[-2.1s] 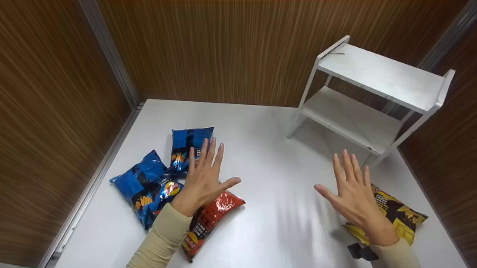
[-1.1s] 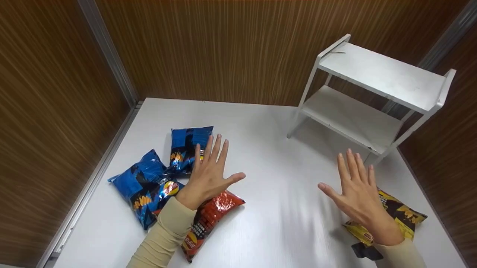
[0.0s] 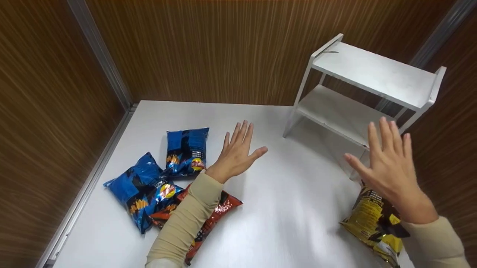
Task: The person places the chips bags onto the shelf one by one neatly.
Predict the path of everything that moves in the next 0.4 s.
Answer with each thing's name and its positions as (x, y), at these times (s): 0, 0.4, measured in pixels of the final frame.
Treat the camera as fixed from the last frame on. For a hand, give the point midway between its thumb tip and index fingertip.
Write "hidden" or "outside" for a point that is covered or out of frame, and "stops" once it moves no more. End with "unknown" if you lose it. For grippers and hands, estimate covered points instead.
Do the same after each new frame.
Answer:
left hand: (263, 134) (272, 123)
right hand: (362, 138) (385, 117)

